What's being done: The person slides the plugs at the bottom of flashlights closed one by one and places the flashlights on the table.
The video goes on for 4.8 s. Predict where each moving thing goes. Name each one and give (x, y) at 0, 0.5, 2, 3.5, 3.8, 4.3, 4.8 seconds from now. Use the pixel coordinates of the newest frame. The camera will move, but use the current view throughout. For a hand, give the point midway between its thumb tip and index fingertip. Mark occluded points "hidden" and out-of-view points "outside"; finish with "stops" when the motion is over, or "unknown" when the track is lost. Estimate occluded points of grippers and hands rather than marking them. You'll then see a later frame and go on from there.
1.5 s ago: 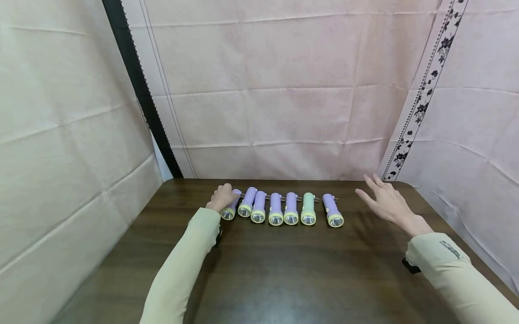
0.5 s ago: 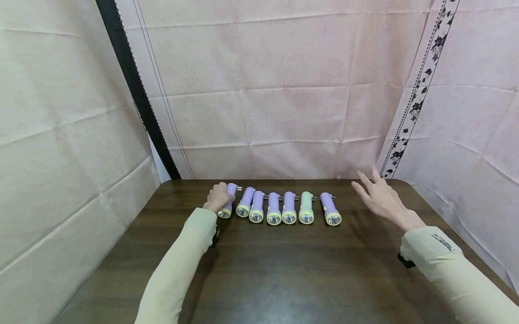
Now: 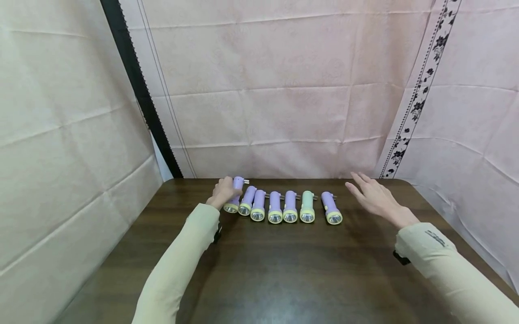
purple flashlight with yellow rim: (234, 195) (245, 194) (270, 197) (281, 197) (282, 197) (285, 200) (284, 202)
left hand: (235, 191) (244, 189) (272, 190) (283, 192) (286, 192) (291, 194) (289, 197)
right hand: (348, 178) (336, 177) (314, 188) (301, 191) stops

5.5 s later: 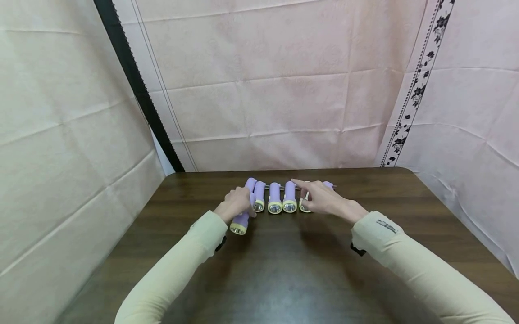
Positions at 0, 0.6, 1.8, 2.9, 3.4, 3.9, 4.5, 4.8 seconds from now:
purple flashlight with yellow rim: (249, 187) (249, 187) (250, 185) (253, 172) (262, 176) (272, 179) (280, 180) (280, 181)
left hand: (250, 210) (245, 217) (247, 187) (255, 171) (265, 176) (274, 179) (281, 180) (282, 181)
right hand: (295, 190) (300, 192) (306, 191) (316, 180) (311, 182) (306, 181) (302, 181) (302, 181)

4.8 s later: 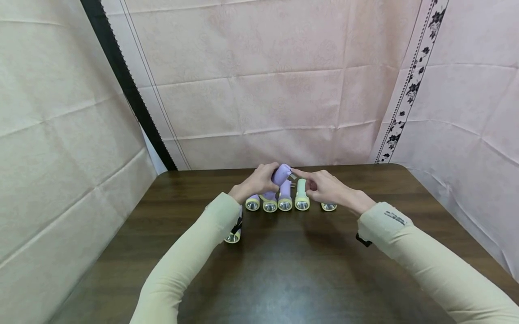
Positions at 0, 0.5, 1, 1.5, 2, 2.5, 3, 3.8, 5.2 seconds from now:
purple flashlight with yellow rim: (277, 182) (279, 182) (281, 184) (280, 187) (267, 197) (250, 220) stops
purple flashlight with yellow rim: (253, 200) (253, 200) (253, 200) (253, 200) (253, 200) (253, 200) (253, 200) (253, 200) (258, 189)
left hand: (278, 180) (281, 181) (282, 183) (282, 185) (274, 189) (257, 211) (258, 207) (258, 208) (257, 188)
right hand: (297, 179) (298, 178) (297, 179) (296, 179) (296, 179) (298, 185) (300, 188) (303, 193) (309, 195)

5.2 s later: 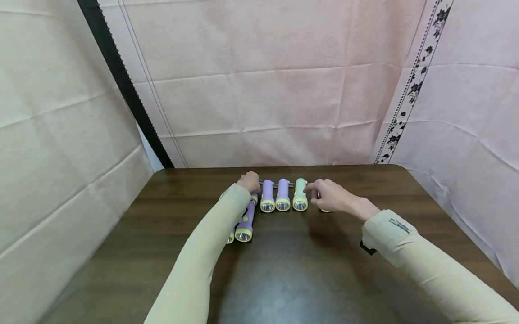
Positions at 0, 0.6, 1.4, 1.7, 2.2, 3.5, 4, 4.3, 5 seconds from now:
purple flashlight with yellow rim: (254, 192) (258, 176) (267, 183) (274, 183) (279, 186) (274, 201) (263, 228) (265, 225) (263, 221)
left hand: (254, 187) (258, 172) (271, 174) (275, 177) (282, 179) (280, 189) (271, 216) (272, 210) (270, 211)
right hand: (307, 195) (309, 189) (303, 184) (300, 183) (299, 182) (294, 185) (296, 188) (298, 191) (301, 195)

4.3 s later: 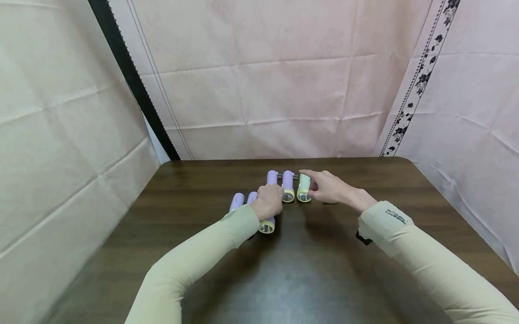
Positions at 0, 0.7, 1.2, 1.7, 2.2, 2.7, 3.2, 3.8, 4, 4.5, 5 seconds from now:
purple flashlight with yellow rim: (272, 181) (272, 181) (272, 181) (274, 180) (275, 174) (269, 161) (275, 164) (284, 168) (287, 168) (289, 169) (298, 171)
left hand: (276, 201) (274, 202) (275, 202) (274, 176) (273, 172) (270, 157) (275, 162) (285, 165) (286, 166) (289, 166) (291, 165)
right hand: (302, 182) (304, 186) (306, 186) (308, 186) (313, 182) (311, 171) stops

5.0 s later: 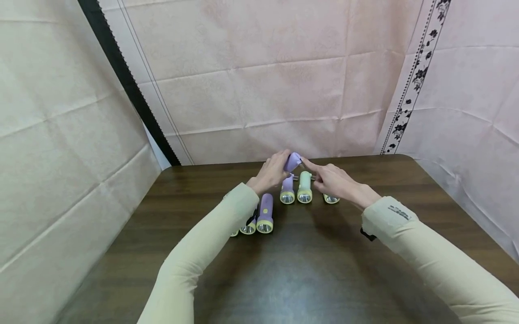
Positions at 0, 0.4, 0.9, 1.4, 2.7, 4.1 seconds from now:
purple flashlight with yellow rim: (288, 168) (290, 168) (290, 170) (291, 172) (286, 213) (282, 213)
left hand: (289, 166) (292, 165) (293, 167) (293, 170) (293, 203) (288, 177)

